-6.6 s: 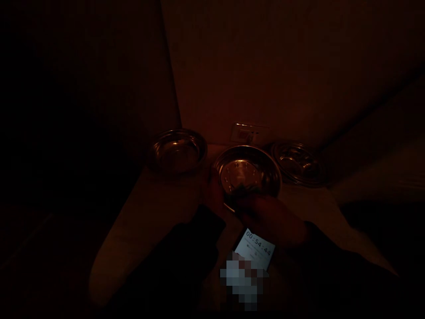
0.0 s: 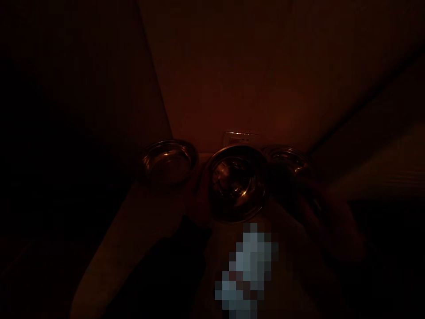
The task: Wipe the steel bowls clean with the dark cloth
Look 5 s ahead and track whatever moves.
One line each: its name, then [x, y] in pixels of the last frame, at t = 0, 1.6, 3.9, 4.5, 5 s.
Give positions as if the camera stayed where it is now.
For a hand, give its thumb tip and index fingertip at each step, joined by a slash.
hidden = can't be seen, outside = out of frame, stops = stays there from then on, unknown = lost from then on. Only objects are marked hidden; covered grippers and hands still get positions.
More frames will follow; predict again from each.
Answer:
dark cloth: hidden [230, 216] [230, 210] [239, 207] [218, 208]
left hand: [206, 169]/[211, 160] [208, 170]/[216, 170] [210, 172]/[216, 172] [200, 174]/[207, 169] [199, 175]/[206, 170]

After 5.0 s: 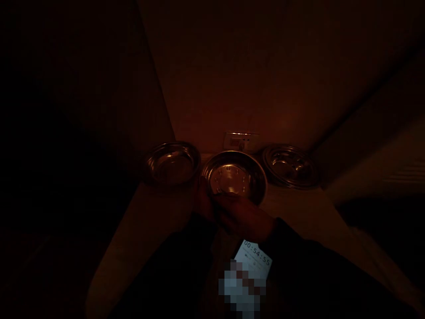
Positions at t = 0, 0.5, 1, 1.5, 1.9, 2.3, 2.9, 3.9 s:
steel bowl: [234, 182] [237, 183] [238, 185] [235, 184] [236, 186] [238, 190] [237, 191] [239, 194]
dark cloth: [220, 206] [229, 210] [242, 205] [242, 202] [238, 204] [250, 201] [240, 207] [223, 200]
right hand: [220, 214]/[210, 209] [233, 221]/[219, 208] [249, 221]/[232, 212] [246, 220]/[230, 210] [245, 218]/[230, 208] [260, 213]/[242, 206] [242, 213]/[231, 219] [224, 199]/[214, 199]

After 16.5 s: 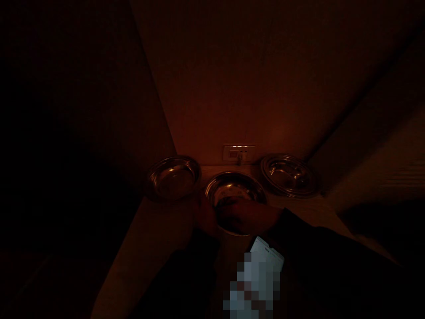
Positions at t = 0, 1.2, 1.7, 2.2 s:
dark cloth: [224, 213] hidden [212, 199] [218, 184]
left hand: [200, 190]/[210, 190] [213, 197]/[213, 189] unknown

